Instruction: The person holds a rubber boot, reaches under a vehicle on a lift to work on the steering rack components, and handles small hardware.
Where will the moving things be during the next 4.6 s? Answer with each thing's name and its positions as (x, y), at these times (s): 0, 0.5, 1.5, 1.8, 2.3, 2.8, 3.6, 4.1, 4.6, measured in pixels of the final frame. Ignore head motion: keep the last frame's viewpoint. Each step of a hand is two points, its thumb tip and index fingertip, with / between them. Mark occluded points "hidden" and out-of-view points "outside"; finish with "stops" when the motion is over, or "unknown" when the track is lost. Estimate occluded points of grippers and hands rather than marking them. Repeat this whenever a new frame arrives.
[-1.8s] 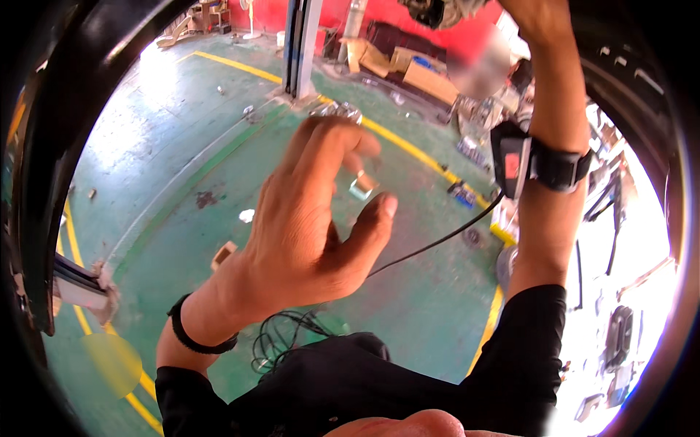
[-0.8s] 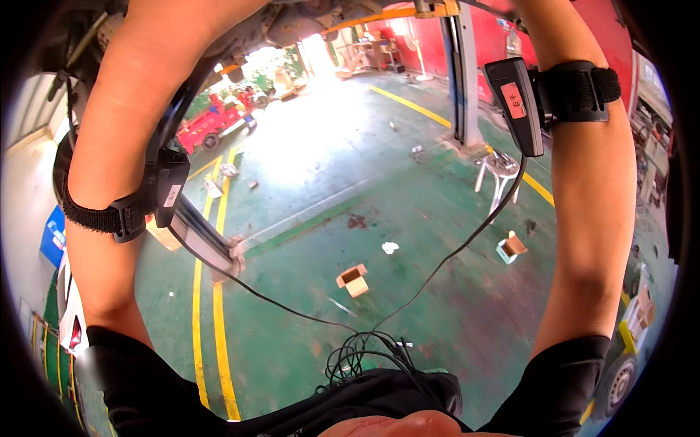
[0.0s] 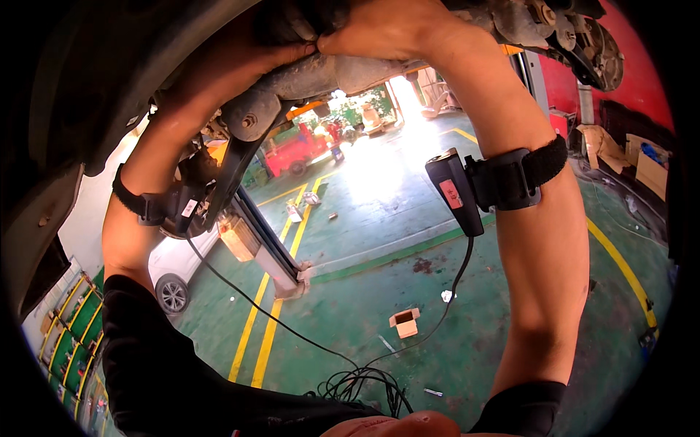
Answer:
black rubber boot with metal fitting: (306, 20) (307, 18) (296, 26) (308, 23) (315, 21) (315, 20) (308, 27) (307, 29) (285, 46)
left hand: (310, 49)/outside (323, 48)/(302, 5) (310, 59)/(299, 10) (310, 38)/outside (300, 38)/outside (273, 41)/(270, 2) (258, 49)/(258, 7) (287, 60)/(286, 13) (232, 96)/(229, 48)
right hand: (321, 30)/outside (350, 8)/outside outside outside outside outside outside outside outside

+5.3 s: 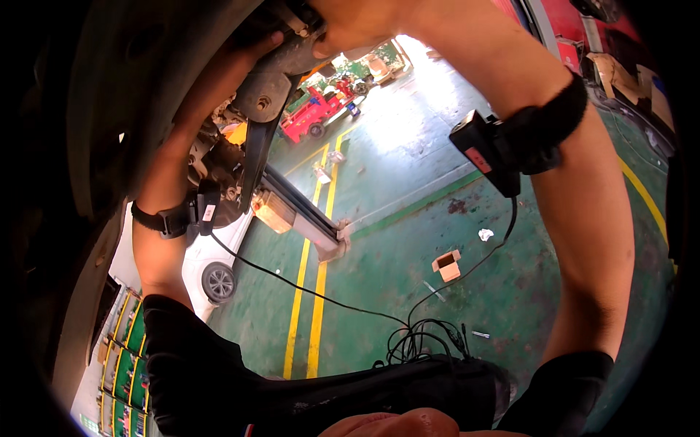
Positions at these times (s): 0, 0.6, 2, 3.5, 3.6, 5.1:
black rubber boot with metal fitting: (289, 19) (287, 9) (284, 3) (275, 11) (276, 10) (280, 16)
left hand: (276, 35)/outside (280, 32)/outside (268, 37)/outside (282, 33)/outside (284, 31)/outside (286, 23)/outside
right hand: (303, 23)/outside (311, 20)/outside (306, 4)/outside (321, 7)/outside (323, 8)/outside (285, 1)/outside

